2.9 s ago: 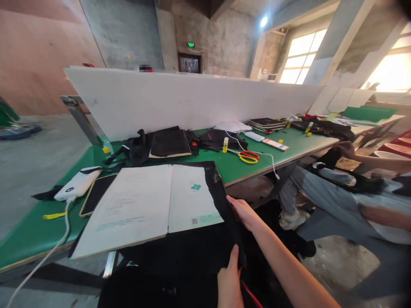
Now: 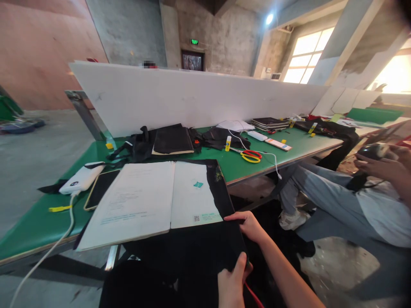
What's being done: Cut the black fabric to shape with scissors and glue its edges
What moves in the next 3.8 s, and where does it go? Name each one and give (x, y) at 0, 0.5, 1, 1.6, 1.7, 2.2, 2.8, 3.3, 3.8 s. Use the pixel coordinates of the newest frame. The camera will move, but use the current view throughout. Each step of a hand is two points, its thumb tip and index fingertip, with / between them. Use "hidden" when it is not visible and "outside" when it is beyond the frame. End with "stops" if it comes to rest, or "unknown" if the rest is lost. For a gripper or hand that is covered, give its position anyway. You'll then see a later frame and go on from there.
black fabric sheet: (205, 244) (203, 243) (194, 227) (203, 225) (203, 224) (204, 221) stops
left hand: (244, 252)/(242, 256) (229, 232)/(234, 237) (223, 201)/(227, 195) (229, 210)/(230, 198) (229, 211)/(228, 201) (230, 198)/(227, 195) (232, 197)/(232, 196) (232, 198)/(232, 195) (233, 201)/(232, 194)
right hand: (231, 227)/(224, 219) (230, 222)/(225, 221) (230, 215)/(226, 223) (231, 215)/(227, 223) (231, 215)/(227, 222) (233, 213)/(228, 220) (238, 212)/(229, 216) (239, 214)/(239, 220) (238, 212)/(236, 211)

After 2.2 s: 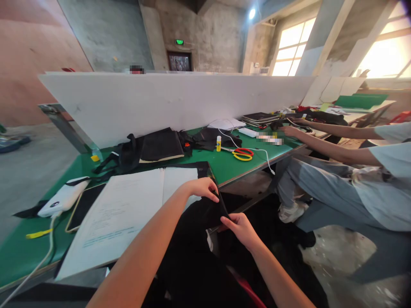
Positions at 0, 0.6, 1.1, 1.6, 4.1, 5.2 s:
right hand: (222, 218)/(219, 226) (226, 217)/(220, 222) (229, 219)/(230, 225) (228, 216)/(227, 215) (244, 192)/(242, 187) (214, 145)/(217, 138)

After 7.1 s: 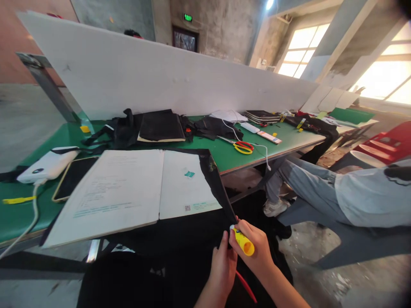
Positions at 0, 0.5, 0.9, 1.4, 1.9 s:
yellow glue stick: (242, 240) (239, 250) (250, 251) (254, 234) (242, 237)
left hand: (228, 232)/(233, 230) (226, 230)/(232, 223) (227, 227)/(235, 221) (229, 232)/(230, 230) (226, 232)/(227, 233)
right hand: (234, 233)/(236, 236) (231, 240)/(237, 247) (240, 248)/(247, 254) (242, 229)/(246, 227) (234, 231)/(239, 238)

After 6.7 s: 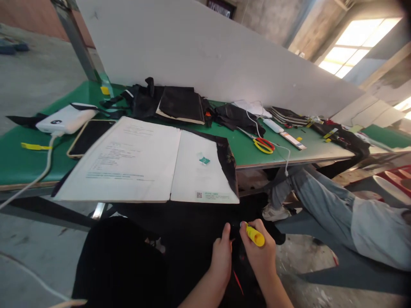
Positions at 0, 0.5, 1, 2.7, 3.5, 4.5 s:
yellow glue stick: (254, 234) (268, 223) (261, 232) (266, 243) (253, 237) (275, 254)
right hand: (243, 226)/(248, 232) (263, 216)/(264, 219) (250, 226)/(253, 227) (253, 234)/(256, 237) (245, 227)/(248, 231) (261, 242)/(264, 239)

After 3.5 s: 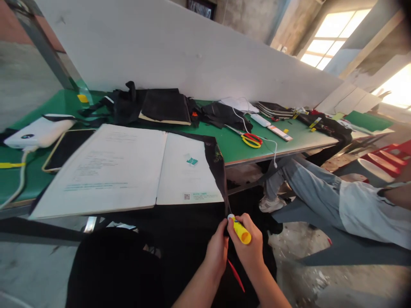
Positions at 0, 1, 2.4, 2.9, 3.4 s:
black fabric sheet: (190, 225) (190, 225) (184, 213) stops
yellow glue stick: (240, 230) (261, 244) (226, 135) (225, 135) (219, 131)
open book with white pages: (161, 169) (161, 169) (161, 169) (166, 169) (172, 168)
right hand: (232, 222)/(235, 225) (248, 234)/(252, 231) (225, 141)/(221, 135) (222, 141)/(219, 135) unknown

